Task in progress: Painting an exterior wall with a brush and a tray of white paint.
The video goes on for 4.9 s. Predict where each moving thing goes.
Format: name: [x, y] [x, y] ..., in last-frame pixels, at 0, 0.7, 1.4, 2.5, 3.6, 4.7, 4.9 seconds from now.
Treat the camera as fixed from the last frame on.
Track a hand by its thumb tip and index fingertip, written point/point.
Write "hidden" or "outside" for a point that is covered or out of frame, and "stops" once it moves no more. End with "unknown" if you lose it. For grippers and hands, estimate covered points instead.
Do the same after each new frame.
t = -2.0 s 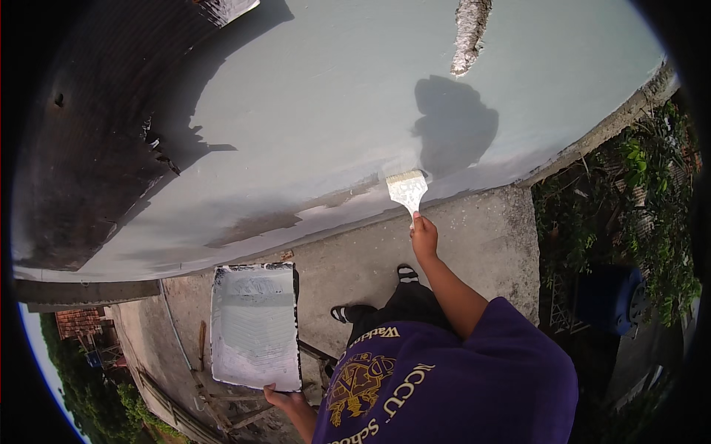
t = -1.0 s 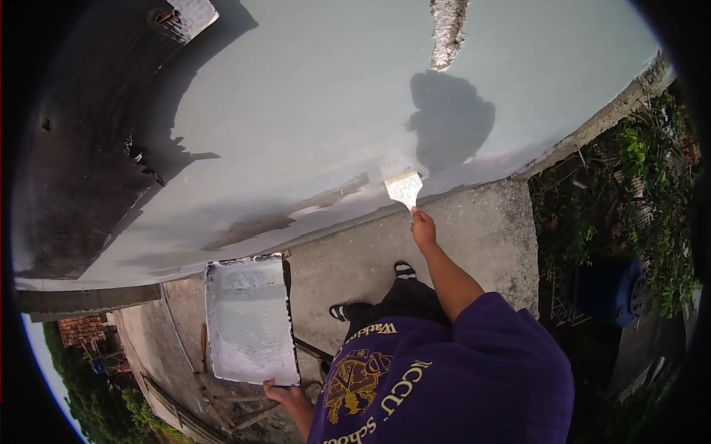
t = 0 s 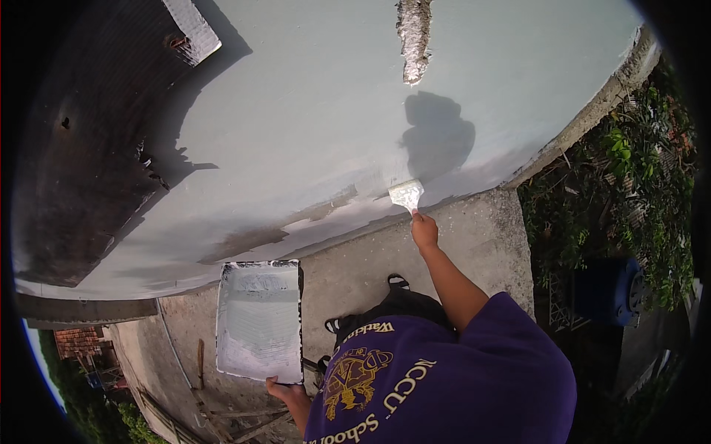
wide white paintbrush: [407, 195] [410, 190] [399, 193] [404, 184] [420, 157] [308, 227] [283, 310]
paint-covered black tray: [260, 321] [261, 323] [262, 323] [266, 317] [279, 313] [272, 350] [268, 347]
left hand: [274, 377]/[270, 359] [277, 377]/[273, 360] [278, 376]/[274, 359] [280, 370]/[277, 352] [289, 366]/[286, 346] [287, 401]/[280, 380] [285, 402]/[276, 379]
right hand: [415, 211]/[415, 224] [415, 212]/[410, 223] [406, 212]/[406, 224] [412, 202]/[411, 214] [425, 192]/[419, 206] [351, 266]/[353, 264] [325, 318]/[329, 306]

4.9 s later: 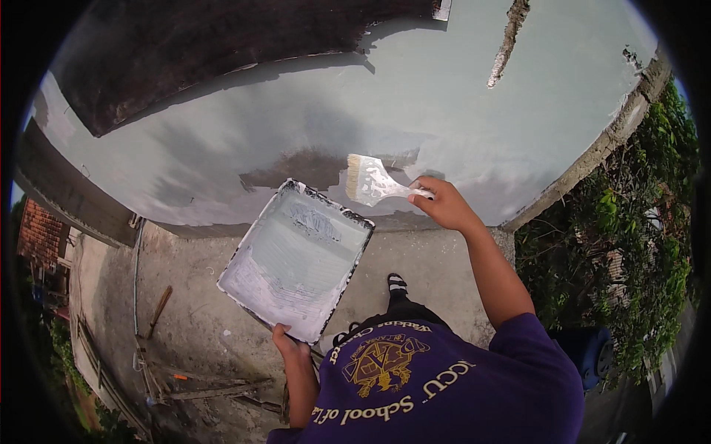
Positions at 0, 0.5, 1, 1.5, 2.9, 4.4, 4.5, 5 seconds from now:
wide white paintbrush: [375, 183] [360, 225] [354, 234] [361, 229] [364, 230] [408, 203] stops
paint-covered black tray: [297, 261] [301, 270] [301, 273] [301, 270] [303, 270] [320, 274] [317, 278] [309, 281]
left hand: [288, 328]/[282, 305] [294, 337]/[284, 313] [298, 342]/[287, 317] [298, 340]/[287, 315] [297, 334]/[287, 312] [335, 330]/[323, 320] [334, 334]/[321, 323] [326, 342]/[312, 331]
right hand: [414, 192]/[415, 189] [376, 217]/[378, 210] [366, 222]/[365, 216] [376, 220]/[376, 214] [390, 235]/[392, 233] [410, 221]/[410, 224] stops

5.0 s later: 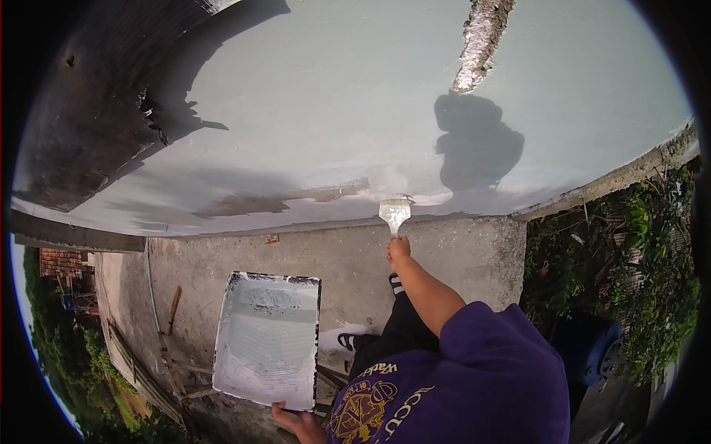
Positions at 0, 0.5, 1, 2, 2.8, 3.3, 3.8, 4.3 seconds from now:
wide white paintbrush: [394, 214] [392, 211] [403, 232] [425, 208] [395, 205] [397, 206] [387, 207] [381, 205]
right hand: [389, 236]/[391, 238] [390, 232]/[391, 235] [410, 254]/[407, 255] [429, 217]/[424, 220] [407, 217]/[403, 222] [399, 225]/[396, 227] [388, 224]/[387, 228] [380, 220]/[376, 226]

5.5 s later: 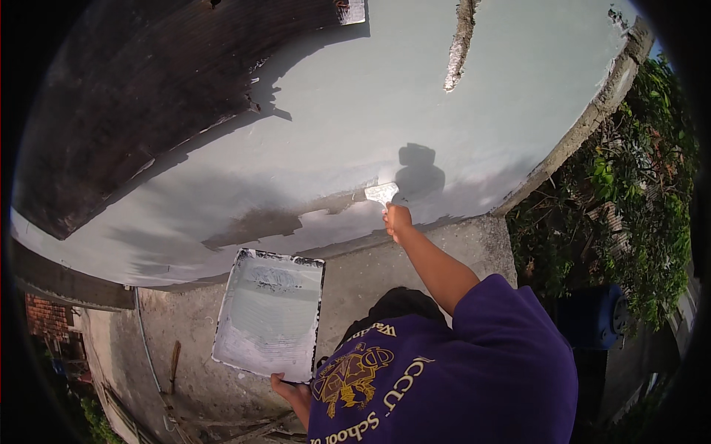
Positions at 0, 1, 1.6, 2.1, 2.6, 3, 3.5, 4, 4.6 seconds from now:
wide white paintbrush: [382, 194] [392, 203] [378, 193] [383, 179] [374, 205] [375, 207] [375, 209] [378, 206] [374, 222]
paint-covered black tray: [270, 314] [258, 317] [264, 319] [268, 320] [270, 322] [272, 324] [269, 328] [271, 326] [274, 324]
left hand: [279, 373]/[276, 358] [274, 370]/[270, 354] [280, 370]/[275, 354] [288, 374]/[280, 358] [292, 374]/[284, 357] [294, 377]/[286, 360] stops
right hand: [387, 206]/[383, 214] [393, 215]/[391, 223] [384, 208]/[382, 218] [390, 202]/[387, 212] [383, 213]/[382, 226] [381, 214]/[379, 227] [386, 220]/[386, 233] [385, 219]/[385, 232] [375, 229]/[377, 240]

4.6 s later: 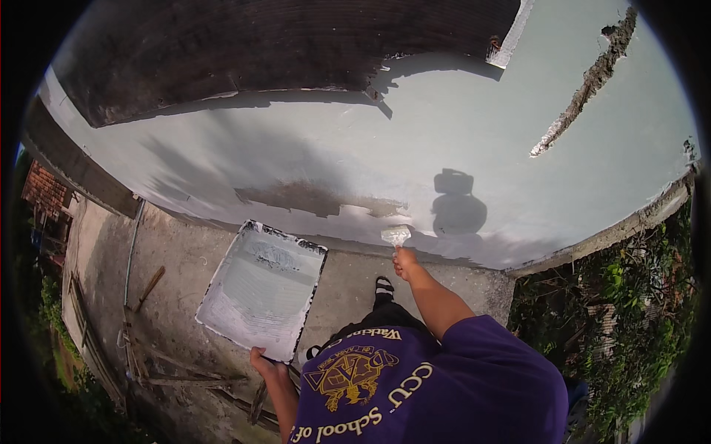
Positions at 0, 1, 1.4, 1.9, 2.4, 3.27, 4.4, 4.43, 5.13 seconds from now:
wide white paintbrush: [397, 235] [403, 227] [401, 223] [401, 219] [406, 220] [408, 227] [409, 226] [413, 228] [420, 221]
right hand: [395, 243]/[393, 254] [398, 239]/[397, 249] [399, 236]/[399, 245] [398, 238]/[399, 246] [402, 236]/[403, 244] [403, 239]/[404, 246] [403, 235]/[404, 243] [405, 234]/[406, 243] [420, 229]/[414, 242]

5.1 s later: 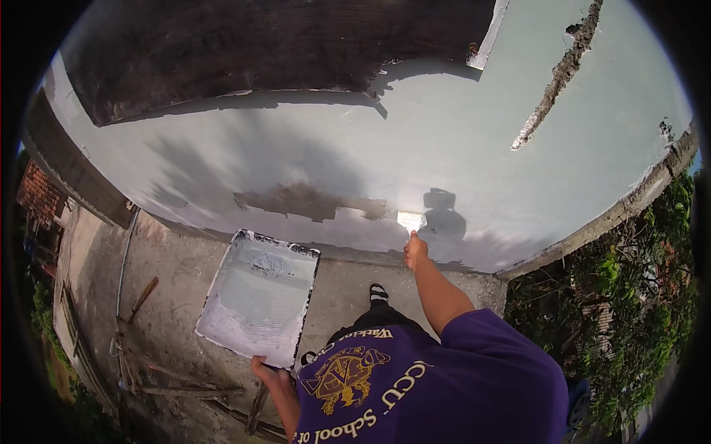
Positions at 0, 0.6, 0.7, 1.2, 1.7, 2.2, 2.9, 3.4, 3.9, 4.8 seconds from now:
wide white paintbrush: [412, 222] [426, 211] [436, 194] [438, 208] [426, 229] [426, 233] [438, 241] [434, 226] [374, 283] [335, 288]
paint-covered black tray: [259, 299] [265, 295] [265, 298] [257, 304] [257, 307] [274, 309] [309, 353] [305, 351] [299, 319] [272, 311]
left hand: [263, 357]/[261, 337] [263, 354]/[261, 335] [263, 356]/[261, 336] [258, 362]/[255, 342] [256, 365]/[253, 345] [276, 369]/[271, 348] [314, 412]/[304, 391] [308, 411]/[299, 390] [289, 387]/[277, 363] [264, 375]/[255, 348]
right hand: [412, 230]/[407, 242] [426, 222]/[420, 234] [434, 212]/[427, 225] [435, 218]/[429, 229] [427, 232]/[423, 245] [423, 241]/[419, 251] [437, 247]/[434, 259] [442, 250]/[436, 261] [404, 296]/[403, 289] [351, 292]/[355, 287]

